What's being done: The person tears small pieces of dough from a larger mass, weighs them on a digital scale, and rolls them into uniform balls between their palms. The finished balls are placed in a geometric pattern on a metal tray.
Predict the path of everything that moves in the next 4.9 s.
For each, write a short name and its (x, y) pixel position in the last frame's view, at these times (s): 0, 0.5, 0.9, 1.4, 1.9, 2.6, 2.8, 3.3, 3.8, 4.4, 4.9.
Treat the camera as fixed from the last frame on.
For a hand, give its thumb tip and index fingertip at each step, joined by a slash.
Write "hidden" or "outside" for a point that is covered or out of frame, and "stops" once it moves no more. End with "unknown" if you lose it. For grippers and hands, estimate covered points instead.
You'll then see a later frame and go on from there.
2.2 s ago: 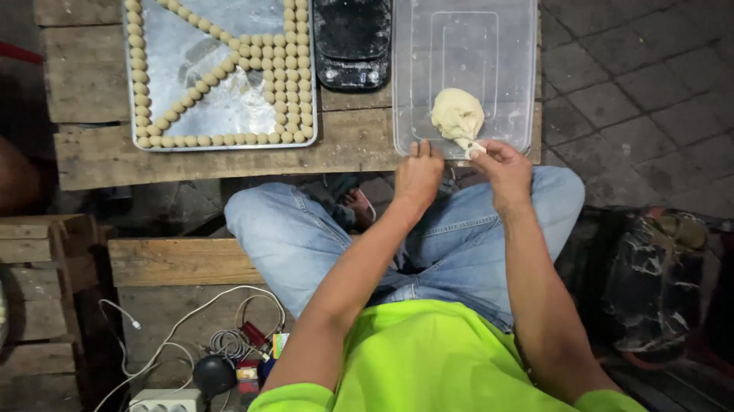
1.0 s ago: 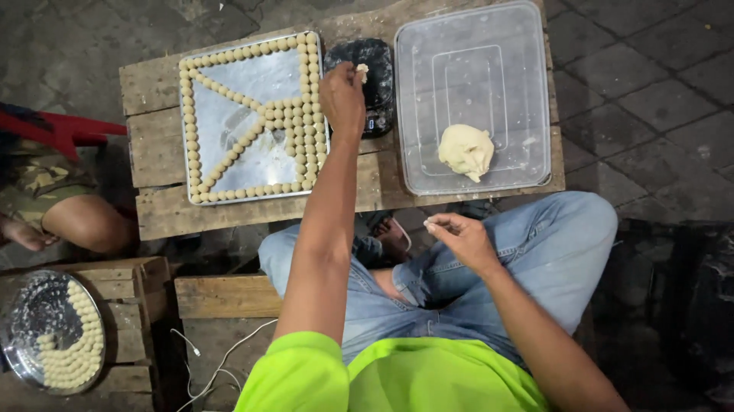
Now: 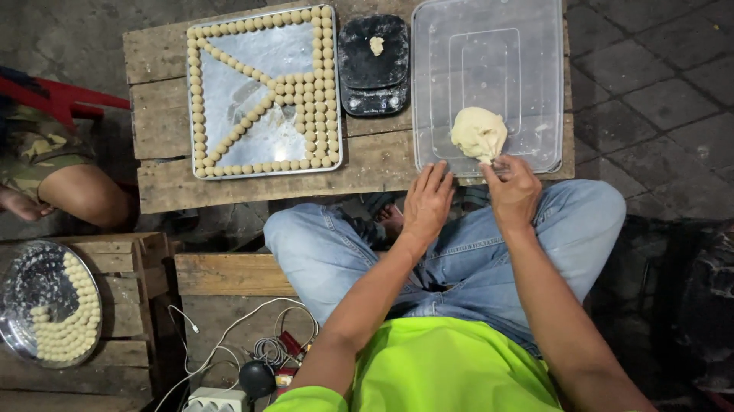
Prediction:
small dough piece: (376, 46) (376, 46) (376, 46) (376, 46) (376, 46) (376, 46) (376, 46) (377, 43) (448, 187) (430, 217) (420, 221)
left hand: (454, 190)/(451, 175) (453, 190)/(451, 175) (454, 192)/(450, 173) (453, 147)/(447, 144) (379, 48)/(377, 44) (435, 175)/(433, 157) (431, 168)/(429, 156) (377, 47)/(361, 34) (446, 190)/(444, 185) (425, 221)/(422, 210) (408, 219)/(418, 224)
right hand: (482, 166)/(499, 158) (486, 164)/(495, 159) (472, 176)/(477, 170) (509, 158)/(478, 159) (495, 163)/(476, 161) (478, 166)/(471, 177) (478, 165)/(471, 178) (479, 166)/(469, 180) (455, 195)/(460, 182) (433, 222)/(439, 205) (421, 226)/(426, 213)

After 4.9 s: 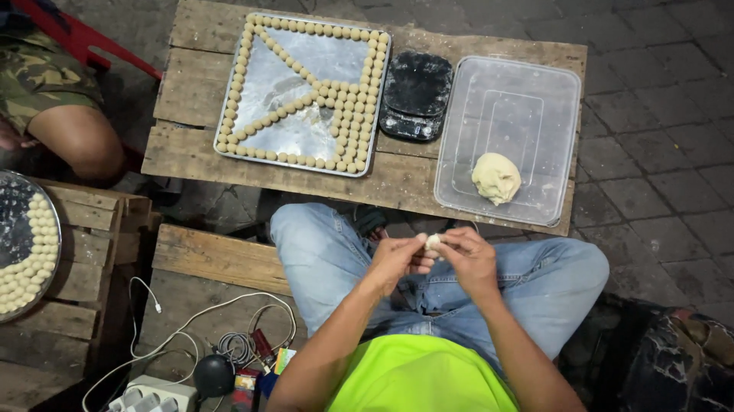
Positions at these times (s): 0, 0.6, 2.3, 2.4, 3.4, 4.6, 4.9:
small dough piece: (432, 243) (433, 239) hidden hidden hidden (329, 134) (329, 137)
left hand: (427, 236)/(433, 244) (426, 238)/(427, 232) (401, 208)/(437, 206) (395, 201)/(433, 191) (437, 272)/(433, 210) (332, 143)/(323, 128) (331, 144)/(323, 130)
right hand: (437, 246)/(443, 235) (438, 246)/(441, 237) (402, 249)/(408, 195) (391, 264)/(395, 210) (412, 258)/(415, 209) (453, 241)/(457, 226) (452, 241)/(456, 227)

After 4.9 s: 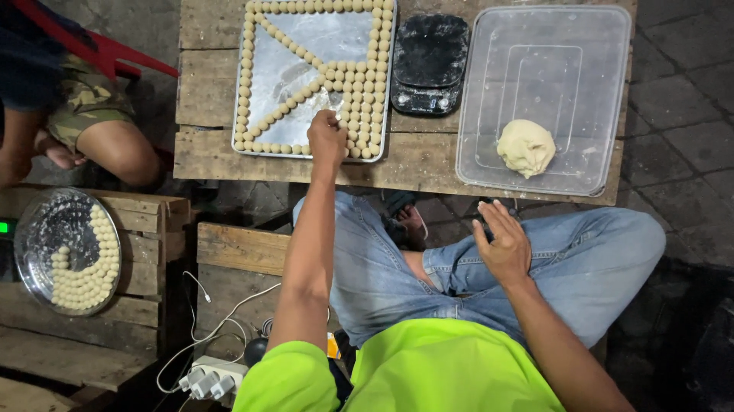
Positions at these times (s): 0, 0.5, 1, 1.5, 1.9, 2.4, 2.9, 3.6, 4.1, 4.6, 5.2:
small dough piece: hidden hidden hidden hidden (550, 179) (523, 184) (469, 100) (433, 49) stops
left hand: (342, 129)/(333, 114) (344, 125)/(331, 109) (495, 192)/(497, 166) (496, 182)/(499, 166) (496, 182)/(500, 166) (527, 188)/(519, 170) (466, 95)/(465, 99) (467, 110)/(467, 95) (506, 188)/(512, 179) (509, 179)/(511, 172) (431, 53)/(424, 56)
right hand: (475, 221)/(479, 206) (486, 216)/(487, 208) (517, 170)/(547, 164) (534, 174)/(541, 161) (548, 180)/(558, 174) (522, 186)/(534, 179) (538, 183)/(541, 176) (533, 182)/(554, 177) (532, 182)/(542, 177) (519, 191)/(515, 192) (490, 219)/(488, 212)

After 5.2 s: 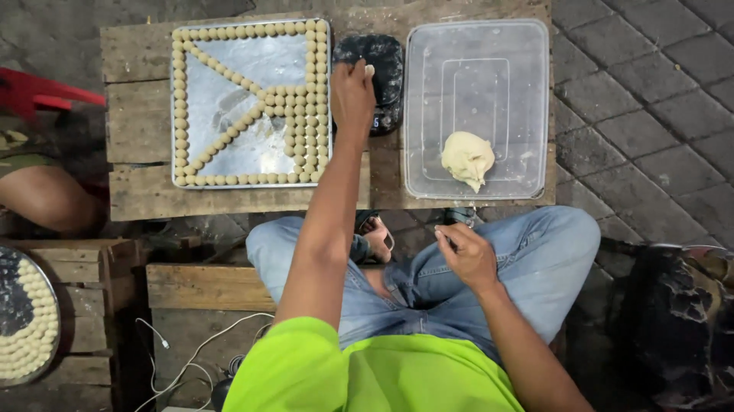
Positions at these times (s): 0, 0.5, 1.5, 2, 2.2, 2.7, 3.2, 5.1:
small dough piece: (369, 71) (365, 69) (368, 65) (425, 245) (423, 251) (419, 254) (415, 244) hidden
left hand: (364, 73)/(359, 76) (415, 225)/(418, 217) (370, 74)/(365, 78) (426, 249)/(428, 237) (421, 253)/(423, 244) (413, 252)/(415, 246) (410, 244)/(416, 245) (398, 251)/(423, 243)
right hand: (439, 233)/(437, 226) (432, 231)/(434, 228) (436, 229)/(436, 225) (431, 249)/(432, 236) (427, 259)/(424, 247) (428, 256)/(423, 253) (416, 248)/(421, 239) (354, 289)/(357, 239)

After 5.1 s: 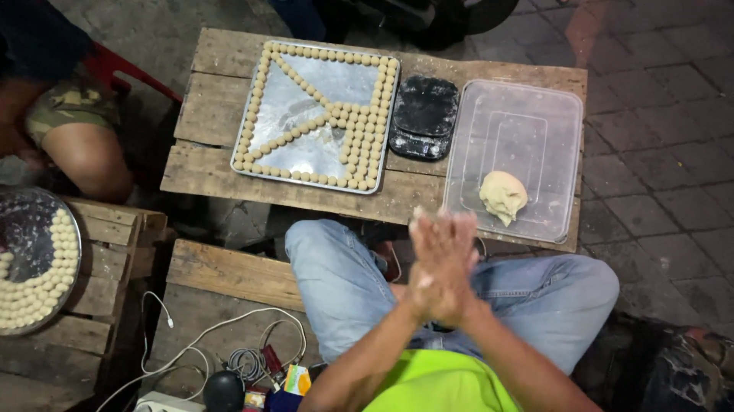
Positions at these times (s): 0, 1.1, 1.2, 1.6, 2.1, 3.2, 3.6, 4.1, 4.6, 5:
left hand: (440, 256)/(463, 255) (434, 249)/(441, 248) (421, 248)/(424, 226) (434, 254)/(437, 242) (343, 173)/(336, 165) (337, 174)/(336, 167) (340, 173)/(337, 165) (339, 171)/(337, 160) (332, 179)/(334, 158) (335, 183)/(337, 158)
right hand: (419, 265)/(435, 218) (429, 254)/(431, 206) (418, 271)/(413, 224) (442, 236)/(452, 202) (433, 268)/(442, 248) (436, 263)/(443, 250) stops

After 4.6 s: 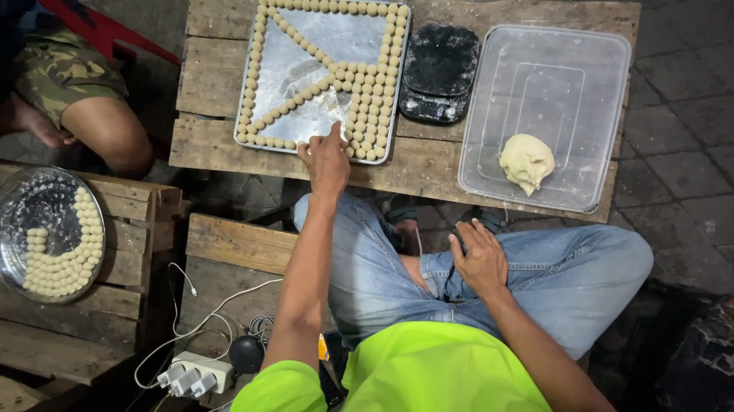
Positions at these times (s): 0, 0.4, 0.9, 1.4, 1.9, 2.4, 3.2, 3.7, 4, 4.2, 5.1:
small dough piece: hidden hidden hidden hidden hidden hidden (523, 193) (455, 99) (445, 66) stops
left hand: (337, 149)/(339, 126) (341, 154)/(341, 127) (337, 153)/(337, 126) (340, 153)/(336, 127) (477, 213)/(480, 181) (493, 203)/(499, 178) (518, 201)/(511, 179) (458, 101)/(451, 96) (441, 66)/(442, 53) (456, 118)/(451, 101) (496, 197)/(501, 186)
right hand: (451, 237)/(457, 225) (451, 238)/(457, 225) (451, 237)/(458, 225) (457, 234)/(462, 222) (515, 188)/(546, 180) (528, 187)/(542, 179) (525, 200)/(536, 186) (510, 222)/(515, 212) (510, 224)/(508, 216) (538, 203)/(547, 198) (530, 194)/(539, 188)

